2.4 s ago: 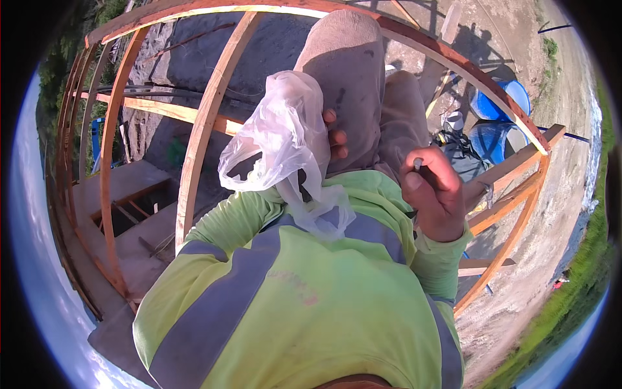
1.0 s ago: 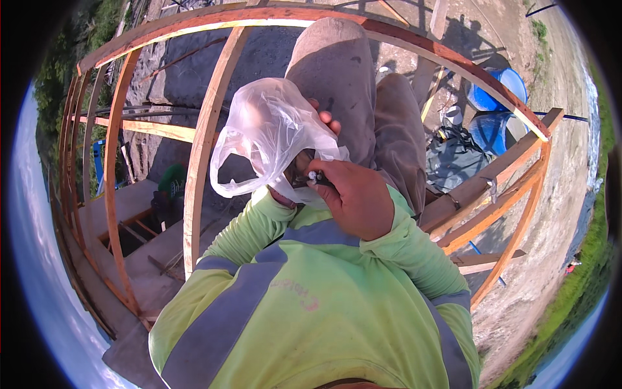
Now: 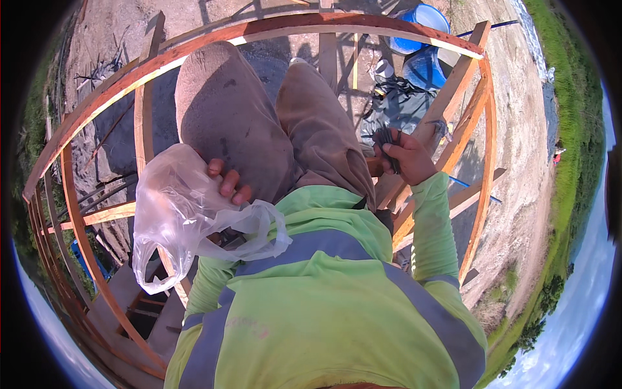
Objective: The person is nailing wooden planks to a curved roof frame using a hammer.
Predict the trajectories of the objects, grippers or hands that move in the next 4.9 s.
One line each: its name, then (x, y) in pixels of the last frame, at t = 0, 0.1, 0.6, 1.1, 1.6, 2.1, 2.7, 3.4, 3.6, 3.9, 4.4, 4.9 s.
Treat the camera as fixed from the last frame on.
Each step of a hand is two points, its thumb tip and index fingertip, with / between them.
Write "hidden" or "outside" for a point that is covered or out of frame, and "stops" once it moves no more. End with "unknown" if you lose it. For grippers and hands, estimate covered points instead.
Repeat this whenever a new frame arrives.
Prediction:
translucent white plastic bag with brown paper liner: (185, 209) (183, 210) (179, 220) (199, 190) (229, 169) (242, 162) (279, 143) (298, 143) (309, 137) (307, 131) (318, 130) (340, 121)
left hand: (185, 190)/(196, 148) (183, 192)/(194, 151) (180, 203)/(191, 160) (209, 165)/(244, 130) (243, 158)/(272, 134) (246, 148)/(291, 129) (281, 152)/(288, 127) (255, 126)/(293, 114) (285, 129)/(295, 122) (280, 122)/(287, 118) (291, 125)/(292, 119) (338, 190)/(312, 114)
right hand: (386, 143)/(378, 137) (377, 159)/(372, 150) (345, 165)/(334, 152) (337, 161)/(332, 149) (337, 159)/(333, 149) (367, 172)/(359, 159) (295, 173)/(297, 149) (293, 166)/(290, 137) (295, 158)/(296, 130) (295, 149)/(299, 123) (311, 136)/(317, 114) (313, 135)/(319, 117)

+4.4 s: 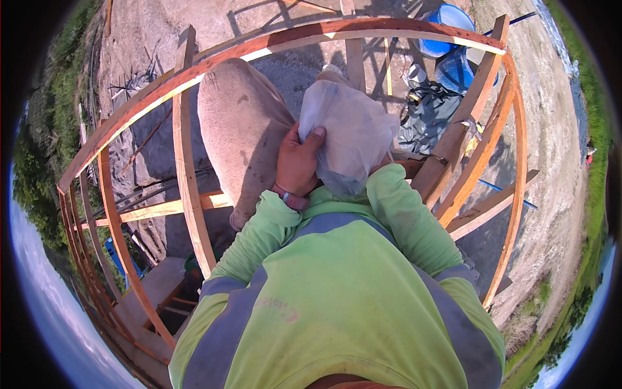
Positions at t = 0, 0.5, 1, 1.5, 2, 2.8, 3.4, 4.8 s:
translucent white plastic bag with brown paper liner: (348, 131) (368, 122) (361, 115) (355, 107) (361, 104) (377, 96) (378, 102) (342, 109)
left hand: (321, 127)/(323, 121) (368, 188)/(341, 115) (332, 144)/(336, 128) (318, 134)/(324, 122) (349, 152)/(337, 120) (345, 159)/(342, 130) (343, 157)/(344, 146) (333, 133)/(335, 121)
right hand: (342, 137)/(347, 116) (344, 137)/(349, 119) (345, 141)/(348, 128) (358, 147)/(355, 133) (354, 121)/(355, 103) (373, 136)/(375, 111) (375, 127)/(379, 105) (345, 124)/(352, 105)

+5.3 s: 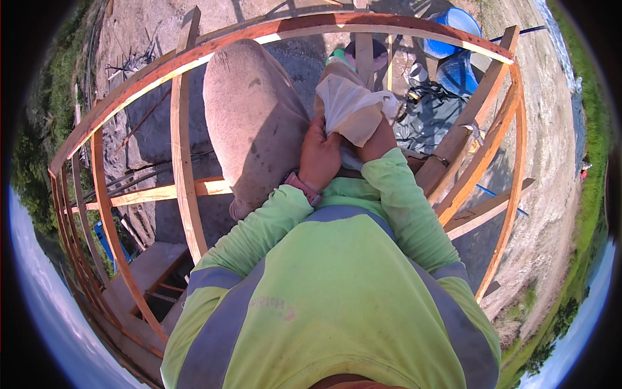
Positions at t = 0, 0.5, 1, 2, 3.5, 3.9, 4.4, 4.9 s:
translucent white plastic bag with brown paper liner: (354, 109) (367, 105) (364, 107) (292, 72) hidden hidden hidden hidden
large bunch of long steel nails: hidden hidden (363, 145) (450, 92) (358, 168) (361, 164) (366, 170) (367, 172)
left hand: (338, 129)/(337, 116) (344, 134)/(339, 113) (334, 124)/(339, 114) (291, 105)/(321, 102) (357, 130)/(368, 131) (366, 134)/(376, 134) (378, 153)/(388, 143) (376, 153)/(382, 145)
right hand: (347, 125)/(354, 106) (380, 114)/(369, 102) (368, 162)/(361, 150) (449, 89)/(449, 85) (365, 155)/(346, 152) (372, 169)/(352, 154) (385, 190)/(370, 167) (381, 178)/(376, 162)

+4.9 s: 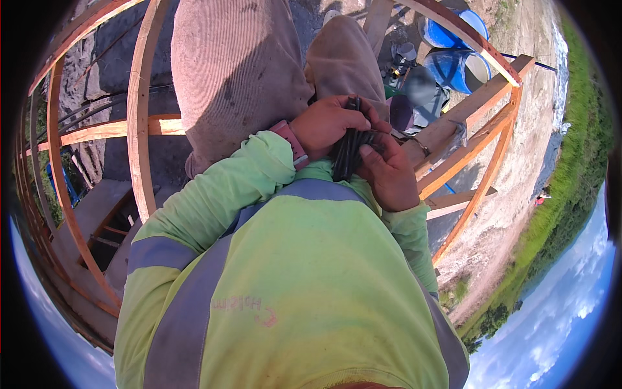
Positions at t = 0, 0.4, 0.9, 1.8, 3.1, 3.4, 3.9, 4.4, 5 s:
large bunch of long steel nails: (350, 141) (351, 142) (347, 137) (349, 140) (343, 143) (345, 134) (353, 120) (361, 122) (386, 109)
left hand: (368, 124)/(377, 118) (367, 134)/(377, 125) (363, 124)/(371, 116) (369, 138)/(377, 116) (367, 116)/(377, 121) (362, 102)/(374, 105) (355, 82)/(371, 81) (358, 86)/(374, 88) (358, 81)/(375, 83)
right hand: (364, 150)/(360, 132) (384, 149)/(378, 136) (402, 139)/(397, 134) (409, 108)/(400, 106) (391, 146)/(391, 136) (435, 127)/(426, 124) (372, 154)/(384, 129) (365, 137)/(372, 118) (431, 102)/(419, 105)

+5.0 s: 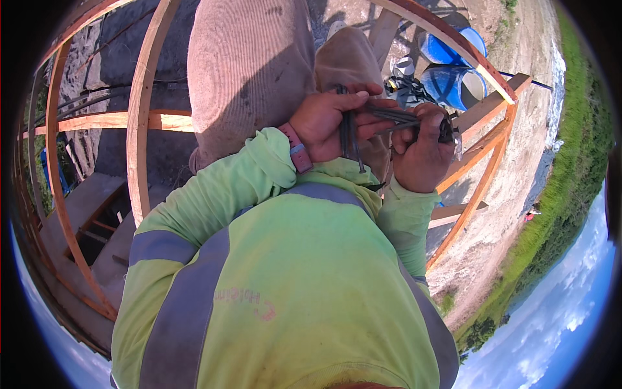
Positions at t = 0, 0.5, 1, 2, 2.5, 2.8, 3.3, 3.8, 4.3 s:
large bunch of long steel nails: (389, 119) (414, 144) (392, 155) (410, 148) hidden hidden hidden hidden hidden
left hand: (363, 90)/(380, 93) (349, 74)/(373, 78) (358, 83)/(379, 90) (368, 105)/(375, 99) (369, 164)/(377, 161) (380, 157)/(386, 157) (374, 151)/(383, 149) (375, 147)/(379, 143) (350, 155)/(360, 150)
right hand: (433, 114)/(421, 116) (399, 141)/(396, 138) (365, 157)/(373, 137) (403, 140)/(397, 126) (369, 163)/(364, 150) (370, 140)/(367, 125) (362, 136)/(363, 116) (362, 131)/(366, 118) (347, 144)/(360, 127)

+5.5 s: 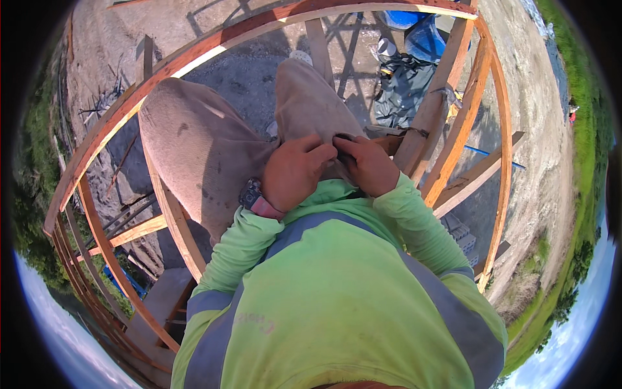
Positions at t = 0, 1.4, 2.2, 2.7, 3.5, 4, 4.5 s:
claw hammer with wooden handle: (391, 143) (424, 132) (359, 0) (59, 95) (58, 205) (54, 172) (42, 154)
single steel nail: hidden (290, 118) (213, 276) (225, 282) (229, 278) (230, 272) (231, 267)
left hand: (327, 163)/(331, 157) (302, 117)/(315, 108) (213, 275)/(216, 274) (222, 282)/(226, 282) (229, 277)/(228, 278) (231, 272)/(232, 273) (234, 268)/(234, 269)
right hand: (344, 159)/(338, 139) (431, 123)/(441, 111) (372, 16)/outside (70, 117)/(70, 96) (56, 192)/(49, 193) (52, 167)/(49, 175) (45, 153)/(48, 153)

